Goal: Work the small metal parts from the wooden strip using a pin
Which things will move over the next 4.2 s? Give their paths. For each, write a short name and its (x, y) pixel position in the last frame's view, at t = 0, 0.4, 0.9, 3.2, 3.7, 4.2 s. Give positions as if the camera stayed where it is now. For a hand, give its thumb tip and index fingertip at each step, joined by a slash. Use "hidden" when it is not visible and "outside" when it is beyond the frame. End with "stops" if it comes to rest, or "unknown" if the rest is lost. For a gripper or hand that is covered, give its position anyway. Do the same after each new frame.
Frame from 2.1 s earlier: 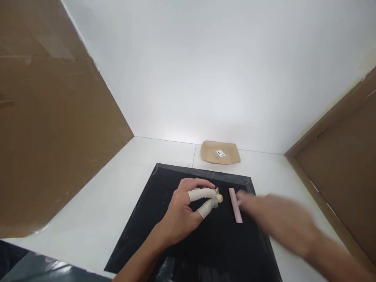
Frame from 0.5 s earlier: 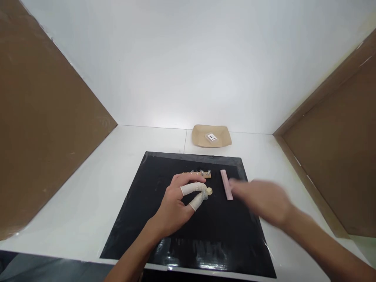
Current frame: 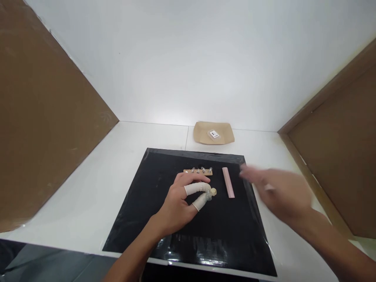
thin metal file tool: (252, 186) (239, 189) (277, 186) hidden (221, 210) hidden

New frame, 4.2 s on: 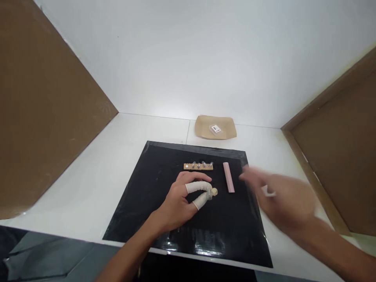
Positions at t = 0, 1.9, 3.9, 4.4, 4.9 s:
thin metal file tool: hidden hidden (245, 166) (215, 185) (208, 190)
small metal stand with clear tip: (210, 194) (208, 194) (206, 192) (205, 186) (205, 186)
left hand: (207, 195)/(213, 193) (205, 195)/(211, 193) (205, 190)/(209, 187) stops

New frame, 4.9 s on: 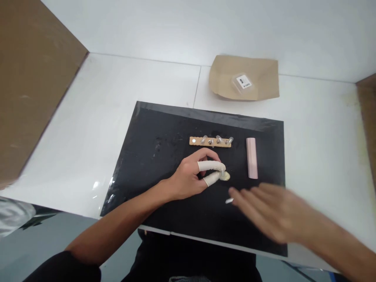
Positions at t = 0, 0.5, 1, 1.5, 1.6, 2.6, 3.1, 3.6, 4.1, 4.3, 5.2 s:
thin metal file tool: (226, 180) (214, 183) (203, 190) (203, 187) stops
small metal stand with clear tip: (222, 174) (194, 140) stops
left hand: (220, 173)/(227, 172) (189, 139)/(193, 138) (192, 143)/(194, 141) (199, 155)/(199, 130) (200, 151)/(200, 133) (196, 142)/(205, 142) (190, 142)/(208, 140) (201, 144)/(201, 134) (202, 140)/(199, 136) (202, 140)/(198, 138) (199, 140)/(201, 141)

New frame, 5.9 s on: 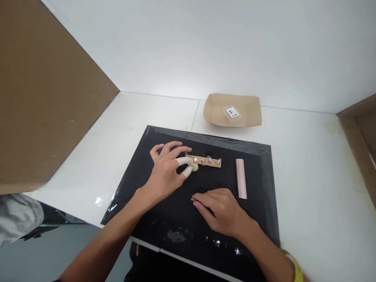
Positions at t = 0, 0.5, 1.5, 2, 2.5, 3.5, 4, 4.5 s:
thin metal file tool: (193, 199) (200, 193) stops
small metal stand with clear tip: (192, 164) (183, 185) (184, 186) (184, 184) (177, 183) (173, 187) stops
left hand: (189, 164)/(193, 166) (183, 186)/(184, 183) (181, 189)/(182, 184) (175, 187)/(182, 185) (169, 186)/(173, 187) (108, 201)/(162, 202) (112, 190)/(169, 194) (139, 134)/(152, 141)
right hand: (197, 202)/(193, 201) (204, 197)/(199, 194) stops

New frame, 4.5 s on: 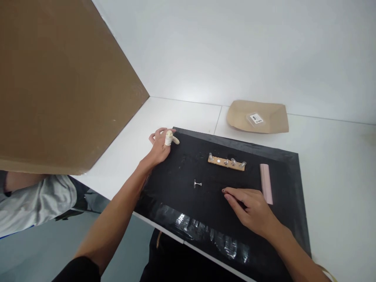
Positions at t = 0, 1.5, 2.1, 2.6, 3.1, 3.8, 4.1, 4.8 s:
left hand: (170, 133)/(178, 140) (165, 150)/(179, 149) (178, 168)/(173, 161) (172, 166)/(171, 163) (202, 194)/(200, 181) (202, 195)/(206, 194) (205, 205)/(212, 201) (202, 182)/(196, 173)

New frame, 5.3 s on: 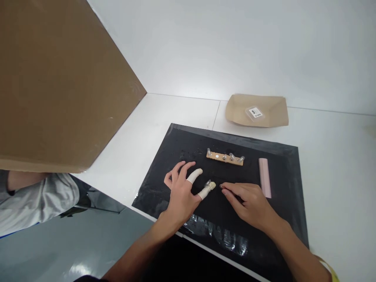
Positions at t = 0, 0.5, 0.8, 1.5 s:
left hand: (209, 183)/(202, 172) (209, 192)/(206, 181) (203, 194)/(207, 180) (206, 189)/(212, 189)

